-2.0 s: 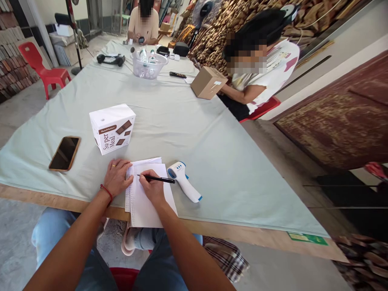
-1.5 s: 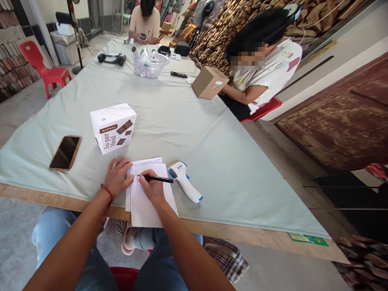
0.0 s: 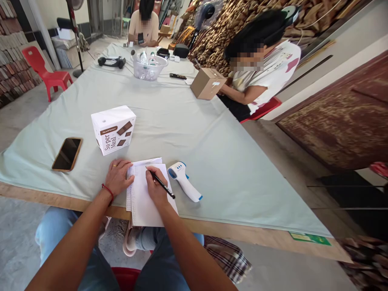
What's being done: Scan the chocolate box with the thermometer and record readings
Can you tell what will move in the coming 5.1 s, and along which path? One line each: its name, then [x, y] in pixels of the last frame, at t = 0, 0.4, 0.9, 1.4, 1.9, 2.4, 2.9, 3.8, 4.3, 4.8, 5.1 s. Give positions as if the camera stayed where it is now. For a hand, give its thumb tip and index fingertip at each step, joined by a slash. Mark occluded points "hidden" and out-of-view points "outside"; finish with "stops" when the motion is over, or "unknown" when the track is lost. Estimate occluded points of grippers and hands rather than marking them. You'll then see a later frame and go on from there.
white Super Meal chocolate box: [115, 131] [115, 131] [110, 129] [110, 154] [108, 158] [109, 158] [109, 157] [107, 146] [114, 122] [112, 128] [112, 128]
white and blue infrared thermometer: [184, 181] [184, 181] [177, 172] [158, 187] [127, 186] [127, 185] [127, 184] [221, 193] [209, 178] [177, 166] [183, 175]
black pen: [161, 183] [154, 187] stops
left hand: [132, 175]/[134, 167] [125, 169]/[124, 163] [113, 144]/[99, 134] [103, 162]/[99, 159] [104, 170]/[102, 162] [103, 170]/[101, 163] [103, 170]/[101, 162] [101, 158]/[92, 152] [110, 138]/[96, 130] [133, 178]/[132, 165] [135, 186]/[134, 167]
right hand: [148, 172]/[146, 171] [152, 174]/[143, 168] [173, 178]/[180, 168] [149, 186]/[148, 194] [121, 188]/[123, 195] [121, 187]/[120, 195] [120, 186]/[121, 196] [205, 194]/[190, 190] [196, 186]/[196, 174] [177, 174]/[182, 165] [153, 178]/[154, 174]

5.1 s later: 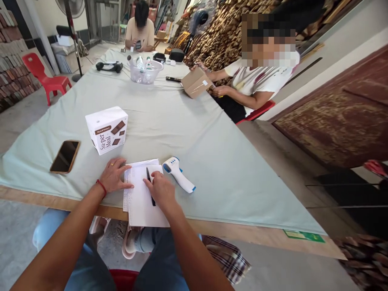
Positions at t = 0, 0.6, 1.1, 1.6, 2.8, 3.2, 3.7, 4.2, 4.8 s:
black pen: [150, 186] [159, 175] [153, 179] [150, 179] stops
left hand: [132, 187]/[131, 168] [130, 178]/[131, 168] stops
right hand: [150, 179]/[150, 176] [148, 168]/[141, 171] [138, 178]/[138, 179] stops

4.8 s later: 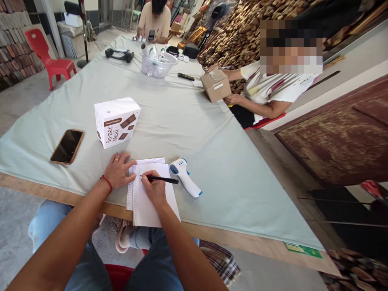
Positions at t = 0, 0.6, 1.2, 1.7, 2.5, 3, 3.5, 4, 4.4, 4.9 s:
white Super Meal chocolate box: [118, 123] [118, 123] [118, 123] [118, 123] [111, 125] [109, 149] [111, 148] [112, 148] [112, 148] [112, 143]
white and blue infrared thermometer: [185, 177] [185, 177] [185, 177] [185, 177] [185, 162] [127, 157] [127, 155] [127, 156] [129, 156] [178, 179]
left hand: [134, 174]/[135, 165] [134, 174]/[135, 165] [134, 174]/[135, 165] [129, 168]/[128, 161] [104, 139]/[97, 136] [101, 159]/[97, 152] [102, 161]/[100, 153] [103, 161]/[100, 154] [103, 161]/[100, 153] [104, 157]/[94, 146]
right hand: [144, 176]/[143, 177] [145, 175]/[144, 176] [147, 174]/[146, 175] [159, 172]/[152, 162] [181, 169]/[178, 166] [121, 162]/[120, 170] [120, 159]/[120, 168] [120, 159]/[120, 170] [120, 159]/[120, 170] [172, 184]/[167, 181]

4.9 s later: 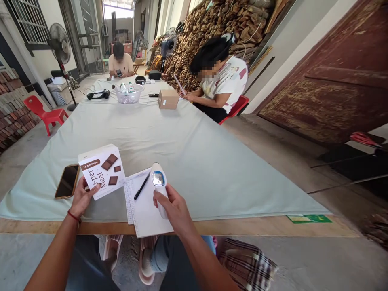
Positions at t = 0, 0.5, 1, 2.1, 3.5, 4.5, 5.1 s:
white Super Meal chocolate box: [102, 171] [101, 148] [104, 151] stops
white and blue infrared thermometer: [159, 186] [178, 184] [166, 178] [172, 184] stops
black pen: [142, 187] [142, 187] [142, 187] [153, 188] stops
left hand: [101, 183]/[93, 176] [103, 165]/[89, 161] [128, 189]/[128, 179] [133, 191]/[130, 176] stops
right hand: [154, 191]/[154, 190] [173, 192]/[171, 186] [170, 187]/[171, 178] [143, 187]/[143, 187] [140, 192]/[141, 193] stops

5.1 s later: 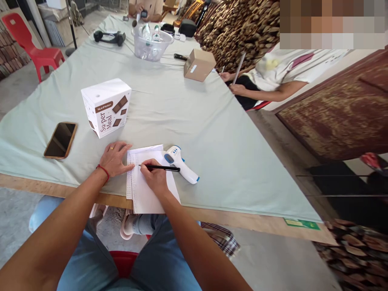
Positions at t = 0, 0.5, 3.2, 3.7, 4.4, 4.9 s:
white Super Meal chocolate box: [107, 108] [107, 108] hidden [109, 145] [113, 146] [112, 147]
white and blue infrared thermometer: [181, 164] [181, 164] [180, 157] [146, 166] [131, 154] [131, 154]
right hand: [143, 166]/[143, 167] [143, 166]/[142, 167] [175, 162]/[172, 159] [142, 171]/[138, 182] [124, 158]/[124, 170] [124, 158]/[125, 168]

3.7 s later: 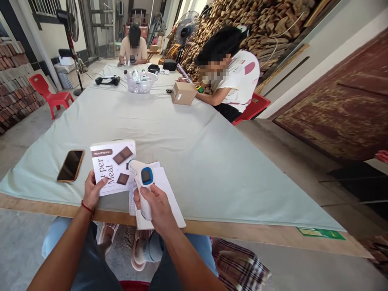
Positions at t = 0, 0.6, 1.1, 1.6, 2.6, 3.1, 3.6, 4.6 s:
white Super Meal chocolate box: [113, 167] [116, 168] [116, 168] [116, 169] [110, 135] [113, 137] stops
white and blue infrared thermometer: [144, 183] [131, 173] [131, 174] [130, 172] [199, 188] [177, 179] [185, 186] [185, 186]
left hand: [107, 177]/[102, 171] [110, 179]/[106, 172] [109, 179]/[105, 171] [109, 179]/[105, 172] [110, 149]/[97, 143] [124, 173]/[123, 168] [134, 185]/[132, 172] [136, 189]/[134, 179]
right hand: [140, 187]/[139, 197] [125, 177]/[127, 187] [125, 177]/[127, 186] [125, 176]/[127, 186] [190, 194]/[186, 189] [179, 187]/[181, 178] [154, 184]/[155, 181] [145, 184]/[145, 185]

